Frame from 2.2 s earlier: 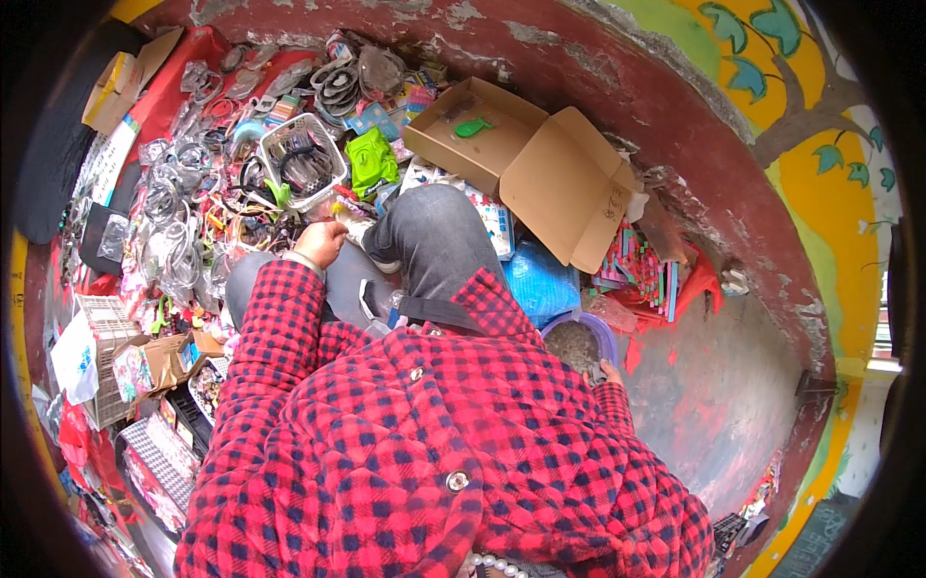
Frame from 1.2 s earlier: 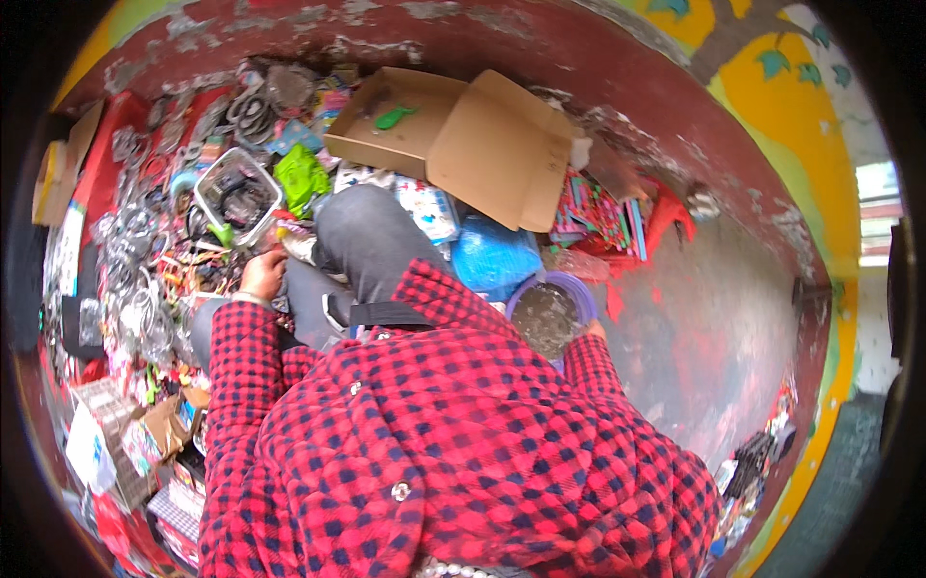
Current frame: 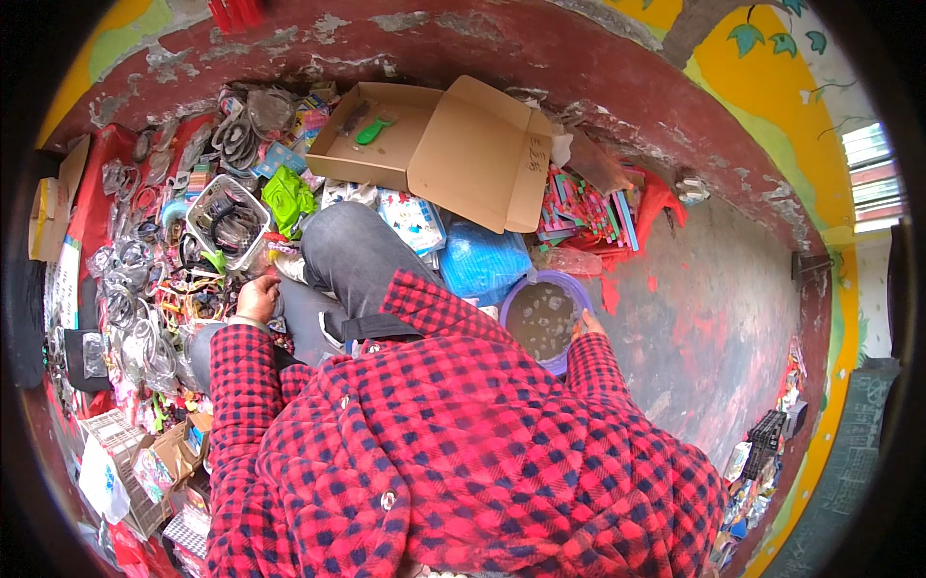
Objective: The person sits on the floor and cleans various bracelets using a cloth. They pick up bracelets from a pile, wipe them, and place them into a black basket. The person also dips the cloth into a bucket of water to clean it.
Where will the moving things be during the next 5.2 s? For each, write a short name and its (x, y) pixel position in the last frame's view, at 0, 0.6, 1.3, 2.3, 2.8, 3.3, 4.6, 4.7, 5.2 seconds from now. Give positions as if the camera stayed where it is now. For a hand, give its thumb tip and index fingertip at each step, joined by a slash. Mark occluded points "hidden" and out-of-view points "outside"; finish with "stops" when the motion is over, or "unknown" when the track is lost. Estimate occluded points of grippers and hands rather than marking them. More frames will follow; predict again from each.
gray-brown cloth: (576, 324) (578, 320) (582, 319) (577, 328) (626, 321) (649, 295) (493, 154) (345, 170) (185, 271)
left hand: (275, 287)/(276, 281) (279, 283)/(281, 277) (279, 285)/(279, 279) (278, 286)/(279, 278) (283, 291)/(281, 283) (273, 290)/(273, 281) (281, 258)/(287, 249) (265, 256)/(285, 242) (162, 291)/(164, 276)
right hand: (586, 310)/(580, 316) (591, 309)/(587, 316) (588, 308)/(587, 312) (587, 311)/(581, 318) (636, 294)/(632, 310) (656, 276)/(647, 280) (516, 117)/(482, 118) (357, 104)/(306, 130) (197, 217)/(194, 226)

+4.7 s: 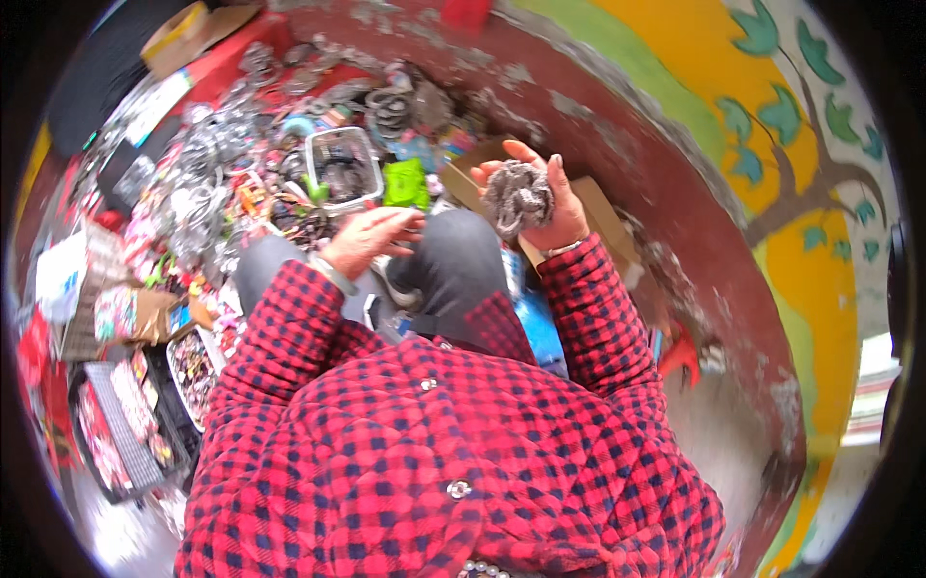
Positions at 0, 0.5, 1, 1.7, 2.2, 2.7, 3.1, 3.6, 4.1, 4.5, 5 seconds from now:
gray-brown cloth: (518, 197) (308, 176) (283, 176) (272, 166) (303, 227) (285, 207) (301, 142) (319, 114) (321, 123) (317, 129) (313, 171)
pale green headband with bow: hidden hidden hidden hidden hidden (263, 243) (263, 243) (263, 243) (263, 243) (255, 218) (285, 178)
left hand: (398, 216)/(416, 218) (275, 176)/(283, 166) (240, 233)/(235, 212) (257, 182)/(257, 173) (276, 197)/(278, 192) (319, 199)/(318, 188) (311, 191)/(306, 175) (288, 274)/(289, 274) (287, 273)/(287, 268) (272, 239)/(272, 229) (286, 225)/(292, 210)
right hand: (559, 157)/(506, 148) (353, 143)/(339, 148) (317, 126)/(304, 114) (286, 119)/(275, 115) (316, 230)/(344, 232) (304, 229)/(294, 227) (283, 156)/(268, 148) (298, 117)/(287, 107) (300, 138)/(301, 138) (301, 146)/(295, 139) (303, 204)/(282, 191)

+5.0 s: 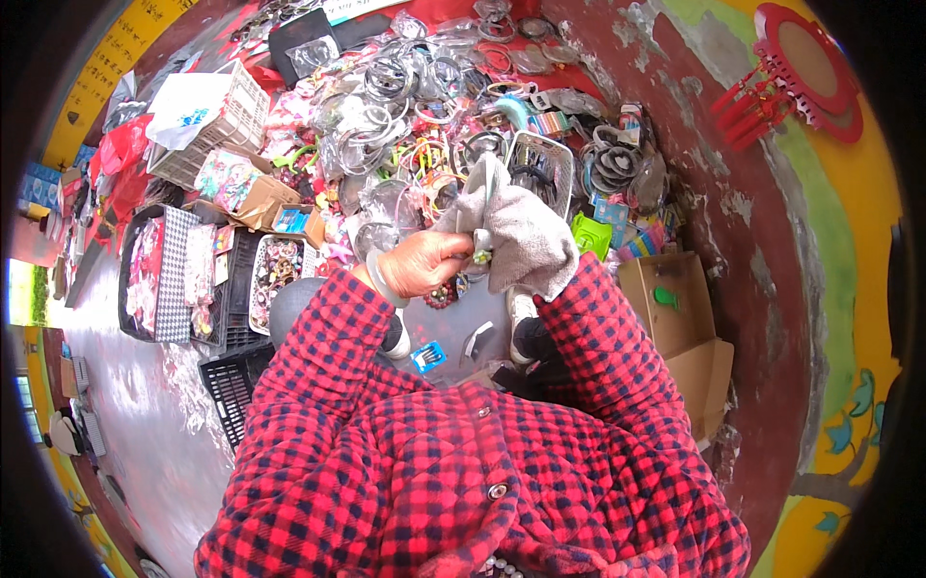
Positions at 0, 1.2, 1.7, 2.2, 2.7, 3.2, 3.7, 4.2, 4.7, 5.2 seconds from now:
gray-brown cloth: (521, 231) (546, 217) (514, 235) (521, 223) (490, 249) (503, 244) (491, 241) (487, 242) (476, 250) (467, 242)
pale green headband with bow: (485, 210) (506, 223) (477, 238) (445, 213) (447, 199) (461, 197) (448, 191) (437, 189) (432, 196) (419, 187)
left hand: (457, 263)/(473, 250) (481, 265)/(488, 258) (477, 251)/(486, 238) (413, 179)/(437, 176) (443, 191)/(465, 182) (461, 212)/(470, 199) (449, 200)/(461, 188) (423, 185)/(439, 176) (420, 188)/(437, 188) (411, 181)/(427, 182)
right hand: (489, 261)/(474, 229) (504, 213)/(511, 187) (485, 251)/(488, 226) (491, 226)/(496, 197) (473, 262)/(459, 239) (477, 246)/(471, 235) (467, 245)/(463, 240) (456, 241)/(456, 238) (447, 234)/(438, 209) (449, 236)/(432, 219)

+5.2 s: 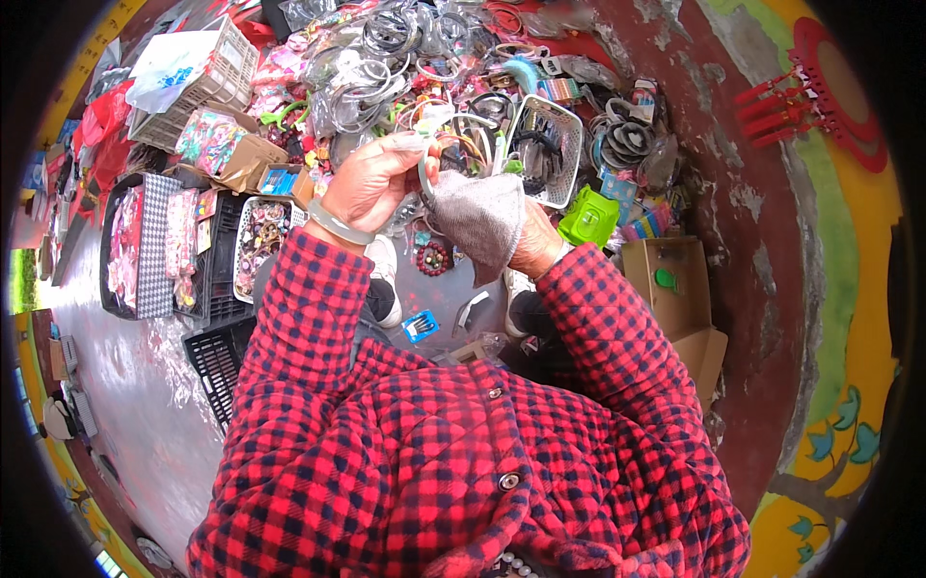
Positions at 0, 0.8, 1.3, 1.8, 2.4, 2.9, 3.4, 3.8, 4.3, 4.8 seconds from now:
gray-brown cloth: (479, 217) (553, 179) (529, 180) (537, 189) (502, 216) (505, 220) (510, 218) (512, 212) (541, 188) (527, 197)
pale green headband with bow: (427, 152) (414, 131) (465, 166) (483, 182) (440, 123) (455, 132) (460, 132) (458, 139) (470, 129) (461, 123)
left hand: (419, 145)/(437, 147) (410, 142)/(426, 140) (471, 207)/(487, 197) (481, 215)/(491, 212) (464, 176)/(469, 158) (472, 179)/(475, 165) (473, 182)/(476, 166) (456, 170)/(468, 155) (472, 195)/(483, 178) (467, 199)/(484, 173)
right hand: (458, 209)/(440, 188) (534, 156)/(542, 143) (491, 181)/(501, 142) (508, 169)/(512, 146) (475, 194)/(484, 152) (476, 200)/(476, 176) (471, 205)/(476, 182) (483, 194)/(490, 174) (508, 182)/(531, 129) (510, 176)/(504, 170)

